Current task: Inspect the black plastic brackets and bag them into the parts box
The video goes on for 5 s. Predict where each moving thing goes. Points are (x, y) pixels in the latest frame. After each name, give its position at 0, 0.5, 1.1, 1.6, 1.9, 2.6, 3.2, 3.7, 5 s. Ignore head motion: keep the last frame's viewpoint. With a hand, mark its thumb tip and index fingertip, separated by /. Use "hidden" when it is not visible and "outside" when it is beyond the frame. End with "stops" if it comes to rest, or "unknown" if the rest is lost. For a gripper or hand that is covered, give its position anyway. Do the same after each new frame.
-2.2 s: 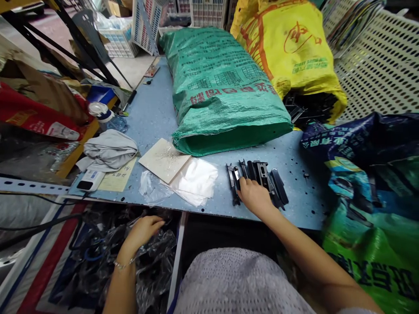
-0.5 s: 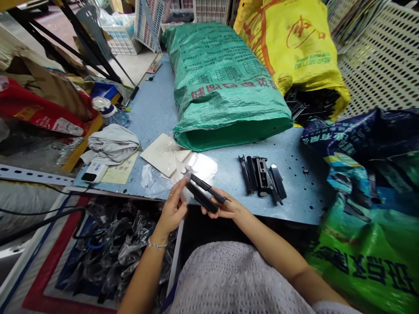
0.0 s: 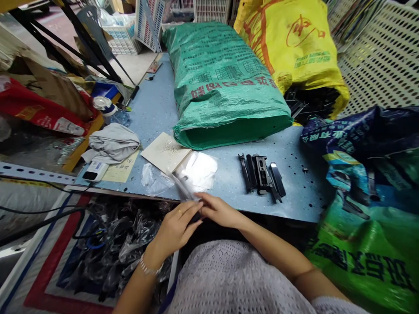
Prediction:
black plastic bracket: (247, 173) (248, 176) (222, 163) (213, 174) (196, 182) hidden hidden hidden hidden
black plastic bracket: (261, 173) (261, 173) (261, 173) (261, 173) (261, 173) (239, 169) (226, 158) (216, 170) hidden
left hand: (193, 224)/(200, 204) (177, 241)/(167, 247) (200, 169)/(198, 171) (198, 180)/(206, 164) (196, 208)/(205, 187) (185, 220)/(178, 231) (197, 168)/(197, 170) (198, 183)/(205, 166) (168, 215)/(163, 222)
right hand: (199, 210)/(190, 195) (250, 165)/(236, 161) (228, 176)/(221, 167) (217, 182)/(216, 170) (208, 210)/(198, 193) (247, 165)/(237, 159) (230, 169)/(225, 171) (219, 179)/(212, 180) (277, 169)/(260, 169)

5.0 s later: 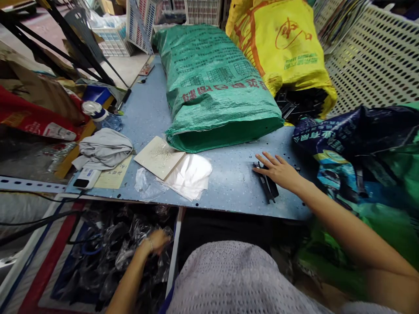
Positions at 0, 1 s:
black plastic bracket: (268, 184) (208, 181)
left hand: (163, 220)/(158, 227) (190, 178)/(198, 167)
right hand: (270, 170)/(254, 170) (216, 194)/(218, 190)

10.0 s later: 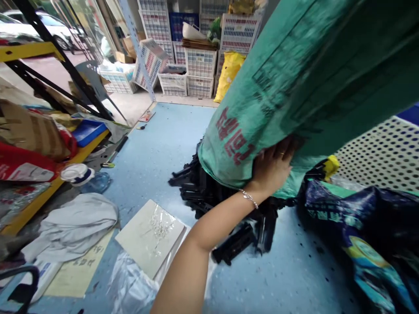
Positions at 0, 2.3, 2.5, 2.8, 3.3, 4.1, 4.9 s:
pile of black plastic brackets: (223, 205) (229, 204) (233, 200) (239, 192) (234, 185) (258, 224) (258, 224)
left hand: (289, 169)/(294, 146) (277, 286)/(282, 258) (245, 281)/(253, 255) (241, 251)/(248, 230) (230, 227)/(236, 208) (251, 267)/(239, 237) unknown

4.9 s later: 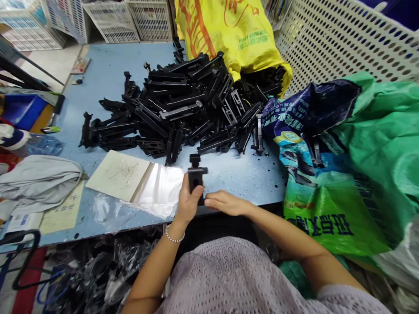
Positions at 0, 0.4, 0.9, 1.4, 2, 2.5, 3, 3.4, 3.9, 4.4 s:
black plastic bracket: (213, 182) (221, 192) stops
black plastic bracket: hidden hidden (193, 180) (210, 188) (214, 198) stops
black plastic bracket: hidden hidden hidden (232, 140) (196, 175) (195, 186) (195, 187) (194, 188) (195, 194) hidden
black plastic bracket: hidden hidden hidden hidden hidden hidden hidden hidden (208, 139) (193, 170)
right hand: (206, 194)/(211, 202) (208, 149)/(202, 138) (197, 164)/(204, 167) (228, 153)/(221, 149) (219, 165)/(214, 157) (205, 155)/(208, 168) (199, 183)/(202, 193) (216, 140)/(209, 137) (234, 142)/(228, 140) (205, 159)/(205, 173)

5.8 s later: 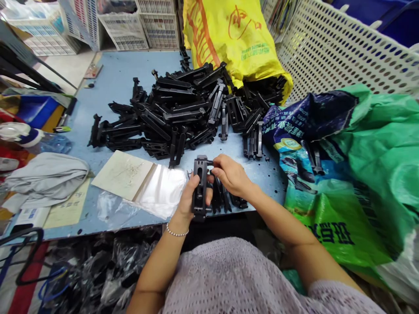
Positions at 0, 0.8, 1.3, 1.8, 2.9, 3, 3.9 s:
black plastic bracket: (200, 188) (176, 194) (185, 200) (186, 188) (202, 180) (193, 183) (158, 202)
clear plastic bag: hidden (151, 198) (151, 198) (151, 198) (166, 191) (166, 191) (153, 196)
left hand: (196, 174)/(209, 174) (170, 185)/(180, 178) (181, 181)/(194, 182) (178, 214)/(202, 190) (170, 199)/(168, 203) (165, 200)/(165, 202) (166, 229)/(166, 208)
right hand: (215, 168)/(213, 166) (190, 207)/(197, 215) (191, 228)/(196, 216) (194, 182)/(199, 188) (207, 196)/(201, 190) (199, 198)/(190, 196) (166, 224)/(165, 202)

